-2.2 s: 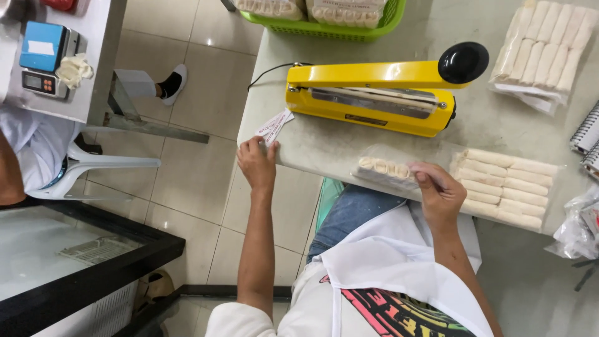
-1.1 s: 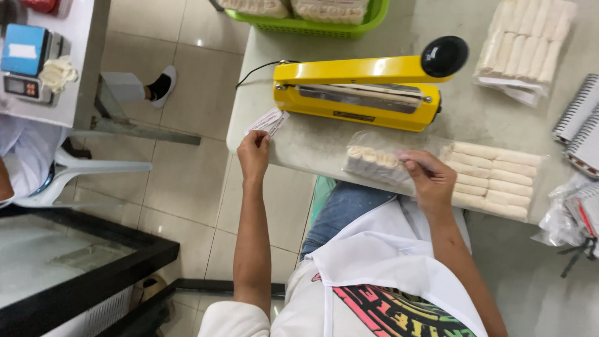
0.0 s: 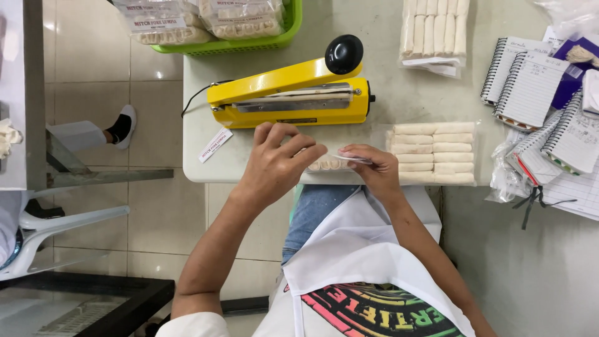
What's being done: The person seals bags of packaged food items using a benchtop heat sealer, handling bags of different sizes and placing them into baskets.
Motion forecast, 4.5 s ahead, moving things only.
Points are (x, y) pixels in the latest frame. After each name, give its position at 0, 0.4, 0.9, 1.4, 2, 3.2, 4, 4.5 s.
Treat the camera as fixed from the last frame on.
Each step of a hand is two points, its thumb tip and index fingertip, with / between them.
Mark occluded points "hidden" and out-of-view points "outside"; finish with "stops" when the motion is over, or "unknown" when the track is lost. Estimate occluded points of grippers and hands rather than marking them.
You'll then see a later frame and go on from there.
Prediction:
clear bag of spring rolls: (329, 164) (337, 166) (330, 164) (335, 165) (337, 165) (321, 149) (304, 146) (306, 148)
white printed paper label: (348, 158) (348, 160) (338, 156) (341, 157) (342, 158) (320, 108) (300, 99) (303, 102)
left hand: (317, 145)/(319, 153) (328, 155)/(321, 157) (315, 157)/(314, 155) (316, 161)/(316, 162) (319, 166)/(326, 160) (316, 143)/(313, 139) (291, 127)/(298, 127) (293, 129)/(298, 126)
right hand: (344, 161)/(343, 155) (344, 162)/(343, 155) (359, 150)/(349, 151) (364, 151)/(353, 154) (363, 154)/(351, 155) (347, 96)/(349, 99) (324, 56)/(340, 67) (343, 65)/(351, 79)

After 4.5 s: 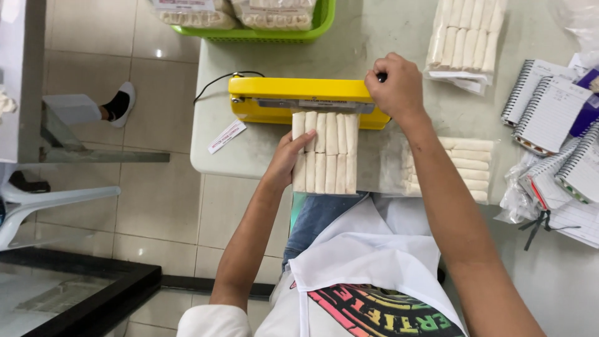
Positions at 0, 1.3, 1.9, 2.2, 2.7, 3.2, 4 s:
clear bag of spring rolls: (325, 152) (339, 148) (498, 26) outside (481, 10) (473, 23) (473, 23)
clear bag of spring rolls: (454, 168) (454, 168) (454, 168) (454, 168) (454, 168) (442, 170) (366, 182)
white printed paper label: (327, 104) (344, 108) outside (506, 21) (476, 60) (472, 69) (472, 69)
left hand: (314, 131)/(318, 128) (331, 142)/(330, 132) outside (466, 13)/outside (439, 72)/(457, 52) (366, 189)/(367, 174) (361, 182)/(358, 165)
right hand: (372, 70)/(379, 85) (400, 98)/(416, 75) outside/(539, 18) (533, 3)/outside (507, 61)/(514, 42) (398, 143)/(401, 139) (406, 173)/(404, 173)

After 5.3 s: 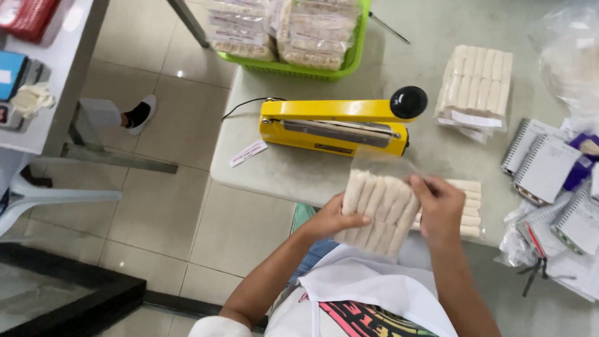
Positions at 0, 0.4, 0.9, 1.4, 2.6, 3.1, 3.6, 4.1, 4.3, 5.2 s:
clear bag of spring rolls: (378, 210) (349, 165) (338, 157) (339, 154) (348, 177) (323, 178) (344, 176) (347, 181) (350, 181) (352, 181)
white printed paper label: (248, 153) (248, 153) (248, 153) (248, 153) (248, 153) (248, 153) (258, 141) (332, 162) (337, 167) (349, 163)
left hand: (371, 222)/(373, 199) (344, 167)/(339, 156) (328, 160)/(326, 149) (330, 158)/(327, 149) (341, 191)/(343, 174) (278, 167)/(271, 145) (259, 143)/(262, 141) (329, 157)/(328, 157) (336, 165)/(336, 165) (348, 158)/(350, 162)
right hand: (412, 177)/(410, 179) (381, 121)/(387, 115) (388, 76)/(387, 91) (391, 111)/(394, 125) (373, 171)/(375, 170) (350, 187)/(350, 183) (371, 181)/(370, 178) (369, 187)/(369, 185) stops

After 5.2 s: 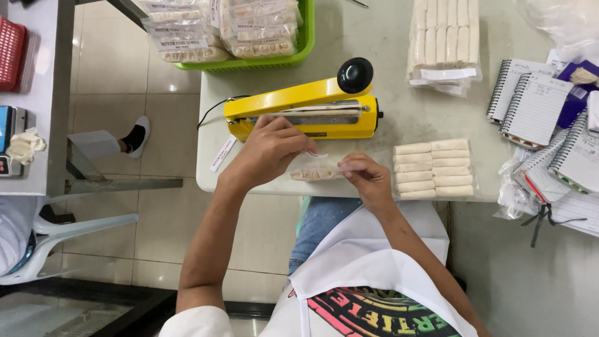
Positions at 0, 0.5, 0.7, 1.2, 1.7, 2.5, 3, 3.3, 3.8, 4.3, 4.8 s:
clear bag of spring rolls: (315, 170) (315, 170) (316, 171) (320, 171) (330, 172) (330, 170) (322, 169) (316, 163) (313, 162) (312, 160) (317, 162)
white printed paper label: (311, 153) (314, 150) (316, 155) (328, 160) (338, 165) (330, 164) (319, 134) (310, 117) (311, 117) (311, 118) (318, 120)
left hand: (309, 148)/(312, 152) (307, 142)/(313, 144) (313, 149)/(319, 149) (319, 151)/(324, 152) (330, 164)/(335, 163) (313, 168)/(319, 158) (321, 154)/(318, 146) (305, 132)/(307, 138) (307, 132)/(306, 137) (310, 125)/(309, 133) (315, 136)/(311, 136)
right hand: (342, 172)/(341, 167) (343, 171)/(341, 167) (343, 170)/(341, 166) (342, 169)/(341, 165) (340, 167)/(341, 160) (352, 150)/(346, 151) (349, 120)/(349, 122) (352, 93)/(366, 82) (352, 87)/(361, 95) (357, 86)/(363, 99) (358, 76)/(366, 65)

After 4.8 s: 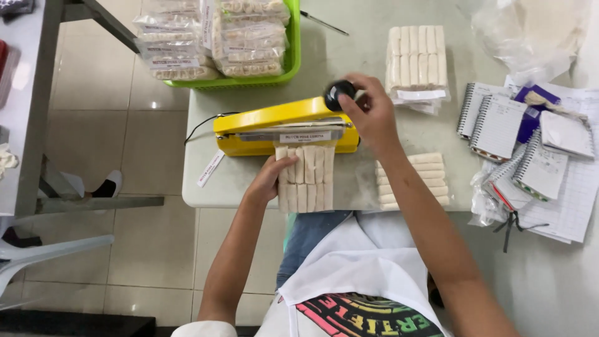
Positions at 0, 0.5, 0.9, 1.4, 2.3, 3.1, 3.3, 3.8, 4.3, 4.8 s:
clear bag of spring rolls: (305, 177) (442, 84) (421, 49) (424, 55) stops
clear bag of spring rolls: (415, 182) (415, 182) (415, 182) (411, 180) (355, 183) (352, 219) (355, 201) (296, 160) stops
white printed paper label: (305, 137) (454, 78) (430, 87) stops
left hand: (302, 152)/(298, 152) (415, 98)/(429, 72) (396, 86)/(415, 67) (363, 169)/(369, 151) (346, 197)/(344, 177) (341, 240)/(349, 189) (350, 205)/(347, 186) (286, 161)/(282, 147) (284, 161)/(279, 146) (284, 157)/(280, 148)
right hand: (342, 97)/(350, 87) (470, 82)/(471, 69) (441, 83)/(440, 77) (367, 218)/(371, 202) (373, 200)/(376, 172) (381, 208)/(381, 206) (372, 160)/(380, 155) (321, 88)/(319, 88) (334, 105)/(342, 115) (340, 99)/(344, 115)

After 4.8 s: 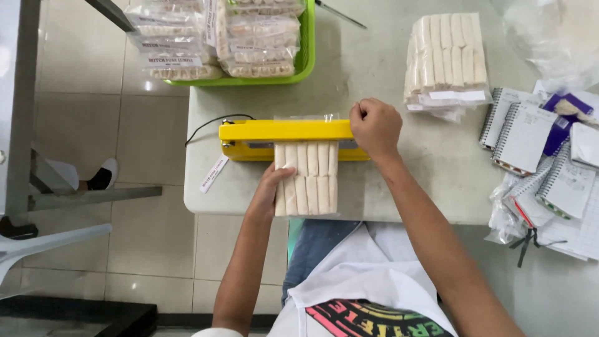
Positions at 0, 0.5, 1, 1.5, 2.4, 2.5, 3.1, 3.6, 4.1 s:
clear bag of spring rolls: (307, 176) (312, 175) (339, 195) (345, 193) (346, 196) (346, 198) (346, 196) (355, 197) (358, 204)
white printed paper label: (213, 173) (213, 173) (213, 173) (187, 158) (348, 206) (355, 206) (356, 197) (374, 202) (376, 203)
left hand: (297, 170)/(291, 157) (306, 175)/(303, 159) (283, 198)/(276, 170) (189, 165)/(185, 166) (336, 197)/(338, 200) (345, 195)/(346, 200) (339, 187)/(345, 194) (358, 196)/(356, 198) (362, 205)/(355, 201)
right hand: (359, 108)/(362, 126) (370, 122)/(384, 108) (366, 194)/(368, 192) (376, 193)/(378, 192) (372, 199)/(374, 197) (371, 199)/(372, 197) stops

